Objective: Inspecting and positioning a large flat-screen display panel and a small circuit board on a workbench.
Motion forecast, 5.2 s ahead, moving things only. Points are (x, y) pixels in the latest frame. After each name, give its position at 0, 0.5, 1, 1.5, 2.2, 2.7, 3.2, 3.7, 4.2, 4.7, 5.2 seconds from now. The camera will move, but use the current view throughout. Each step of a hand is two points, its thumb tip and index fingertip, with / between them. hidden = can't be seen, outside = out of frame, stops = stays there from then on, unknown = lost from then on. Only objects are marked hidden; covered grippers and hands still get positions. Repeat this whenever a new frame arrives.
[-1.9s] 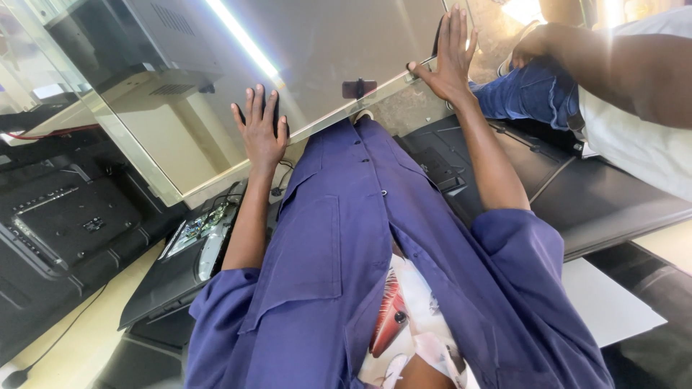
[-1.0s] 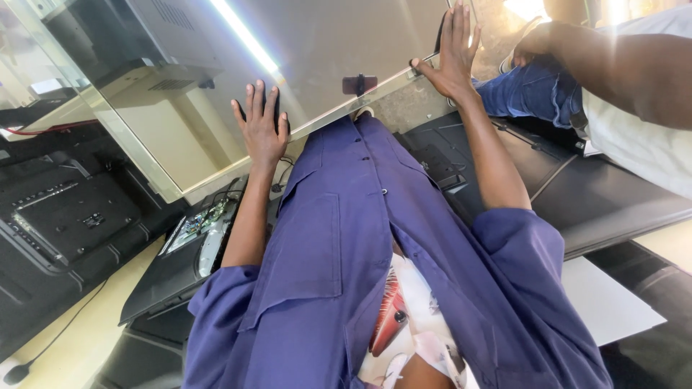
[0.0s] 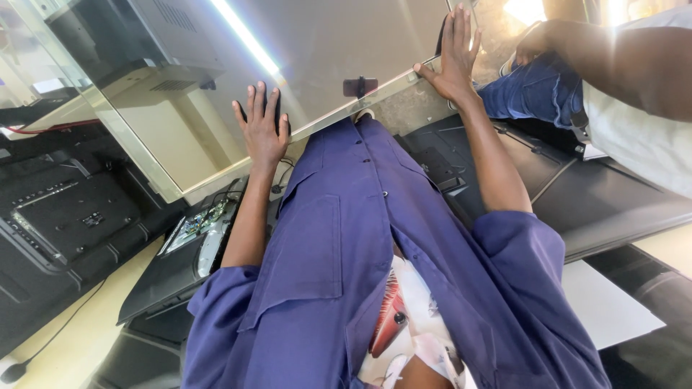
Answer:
right hand: (413, 66)/(450, 12) (418, 61)/(449, 10) (416, 64)/(449, 13) (411, 65)/(450, 13) (418, 63)/(448, 12) (411, 63)/(449, 11) (409, 63)/(449, 11) (408, 65)/(448, 12) (413, 63)/(449, 12) (417, 62)/(449, 13) (436, 50)/(451, 10)

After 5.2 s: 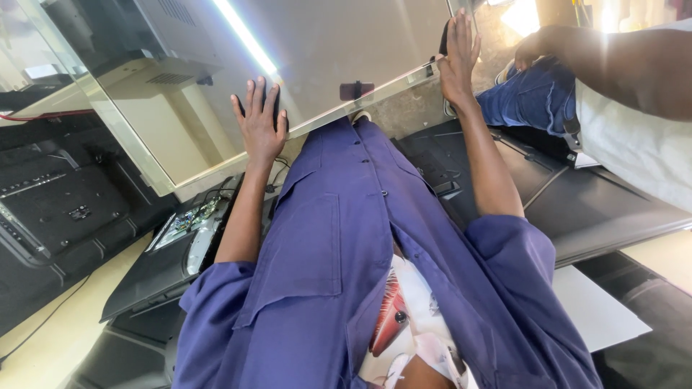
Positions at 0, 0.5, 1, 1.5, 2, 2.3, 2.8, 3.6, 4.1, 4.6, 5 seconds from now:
right hand: (437, 54)/(453, 15) (439, 114)/(432, 98) (409, 144)/(396, 119) (394, 146)/(379, 119) (384, 151)/(367, 131) (437, 60)/(463, 26) (418, 61)/(467, 13) (434, 58)/(468, 14) (427, 61)/(468, 13) stops

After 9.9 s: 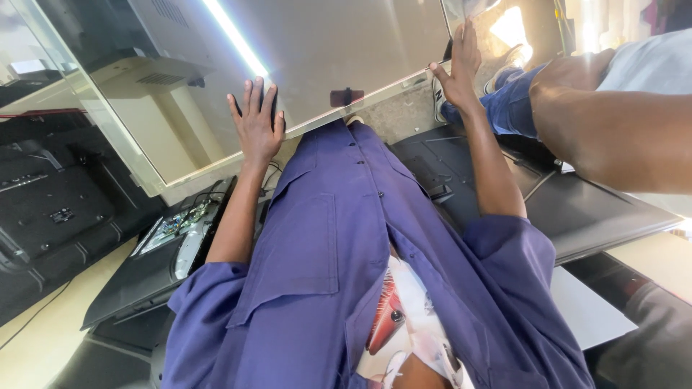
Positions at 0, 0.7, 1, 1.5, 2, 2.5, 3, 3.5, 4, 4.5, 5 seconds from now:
large flat-screen display panel: (259, 38) (259, 36) (262, 41) (255, 26) (256, 30) (258, 39) (259, 46) (259, 55) (259, 42) (266, 26) (280, 28)
right hand: (430, 63)/(460, 22) (436, 68)/(470, 31) (421, 64)/(470, 20) (418, 68)/(464, 23) (420, 69)/(463, 16) (424, 51)/(462, 3) (422, 52)/outside (429, 48)/outside (442, 38)/outside (427, 46)/(458, 8) (419, 60)/(460, 12)

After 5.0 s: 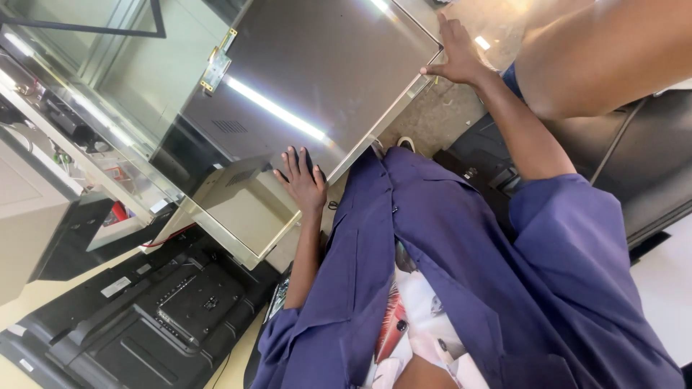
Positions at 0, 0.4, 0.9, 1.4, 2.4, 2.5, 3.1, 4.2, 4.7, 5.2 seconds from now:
large flat-screen display panel: (292, 108) (292, 108) (293, 106) (286, 111) (278, 110) (277, 109) (277, 110) (277, 113) (277, 112) (284, 112)
left hand: (315, 166)/(302, 147) (315, 167)/(302, 148) (314, 165)/(303, 148) (314, 167)/(302, 148) (313, 169)/(300, 152) (312, 169)/(300, 151) (311, 169)/(299, 152) (310, 169)/(298, 151) (311, 168)/(299, 150) (269, 119)/(247, 102)

